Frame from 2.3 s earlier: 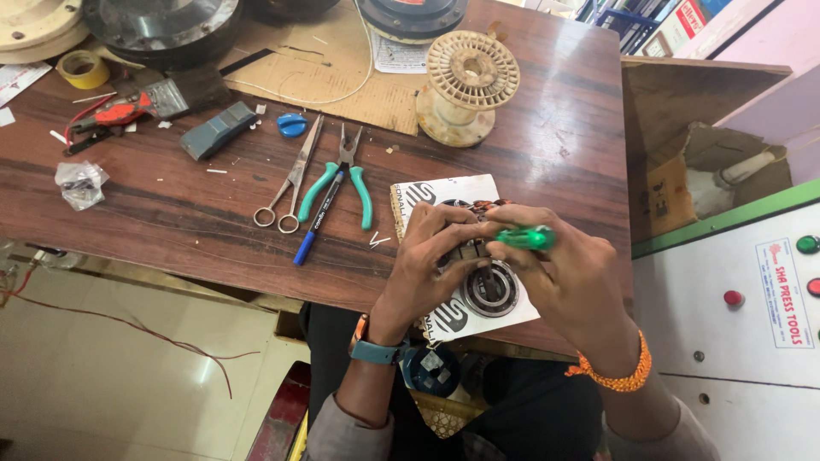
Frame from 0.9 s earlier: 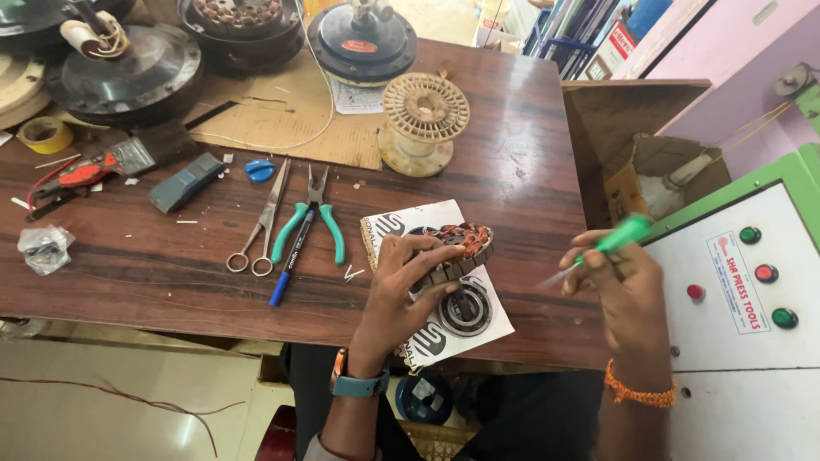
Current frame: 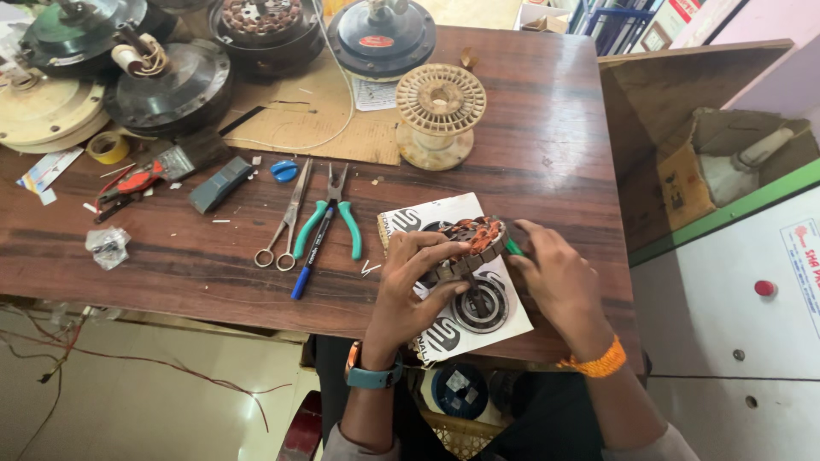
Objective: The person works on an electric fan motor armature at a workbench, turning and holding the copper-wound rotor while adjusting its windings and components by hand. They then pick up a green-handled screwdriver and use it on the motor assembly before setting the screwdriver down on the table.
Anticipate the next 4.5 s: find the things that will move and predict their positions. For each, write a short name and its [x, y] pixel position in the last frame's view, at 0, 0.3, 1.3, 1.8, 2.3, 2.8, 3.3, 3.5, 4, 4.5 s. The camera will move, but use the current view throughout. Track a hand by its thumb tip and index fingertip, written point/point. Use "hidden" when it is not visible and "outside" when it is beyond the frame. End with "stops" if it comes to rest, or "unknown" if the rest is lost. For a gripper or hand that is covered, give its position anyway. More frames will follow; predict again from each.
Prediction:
copper-wound fan motor armature: [464, 250] [466, 249] [474, 248] [475, 249] [477, 249] stops
green-handled screwdriver: [512, 247] [619, 287] [566, 282] [550, 294] [522, 332] [515, 340] [533, 331] [537, 328] [541, 327] [553, 316]
left hand: [470, 289]/[463, 243] [478, 283]/[467, 242] [485, 282]/[476, 241] [485, 282]/[475, 241] [481, 283]/[477, 243] [487, 282]/[481, 242] [489, 280]/[483, 239] stops
right hand: [511, 257]/[525, 222] [591, 293]/[593, 269] [542, 290]/[558, 267] [520, 302]/[540, 272] [483, 326]/[503, 296] [477, 317]/[497, 298] [499, 312]/[509, 297] [498, 310]/[507, 287] [497, 309]/[510, 290] [509, 299]/[521, 288]

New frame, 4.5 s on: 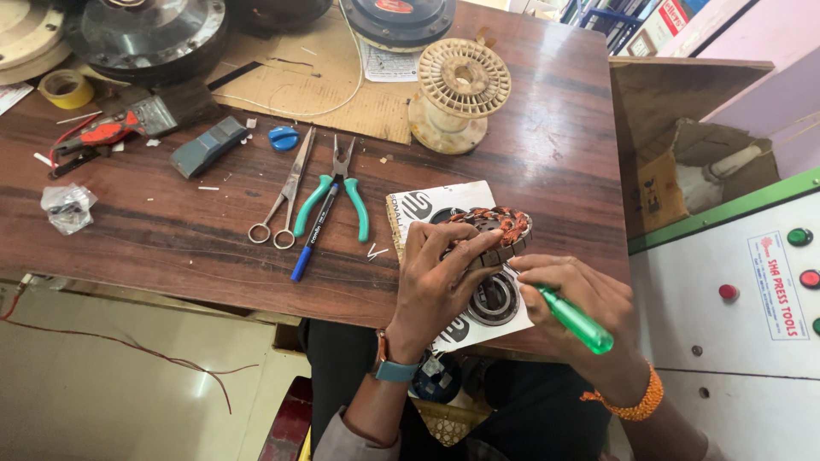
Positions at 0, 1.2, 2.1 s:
copper-wound fan motor armature: [489, 238] [480, 234] [462, 242]
green-handled screwdriver: [561, 311] [526, 318] [507, 248]
left hand: [494, 267]/[498, 228] [481, 267]/[484, 225] [466, 281]/[456, 237]
right hand: [517, 291]/[529, 281] [497, 299]/[501, 285] [529, 254]/[537, 255]

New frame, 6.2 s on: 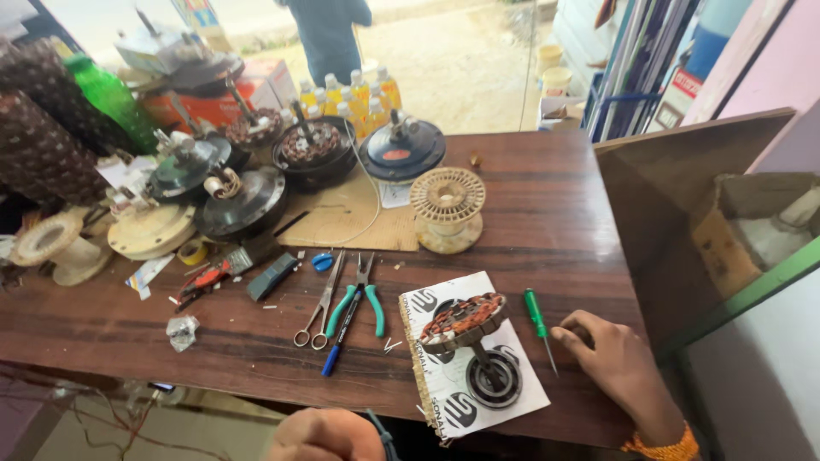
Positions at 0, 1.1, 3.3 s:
left hand: outside [296, 423]/[307, 438] [358, 322]/[369, 310]
right hand: [557, 331]/[567, 331] [546, 323]/[556, 325] [546, 383]/[555, 372]

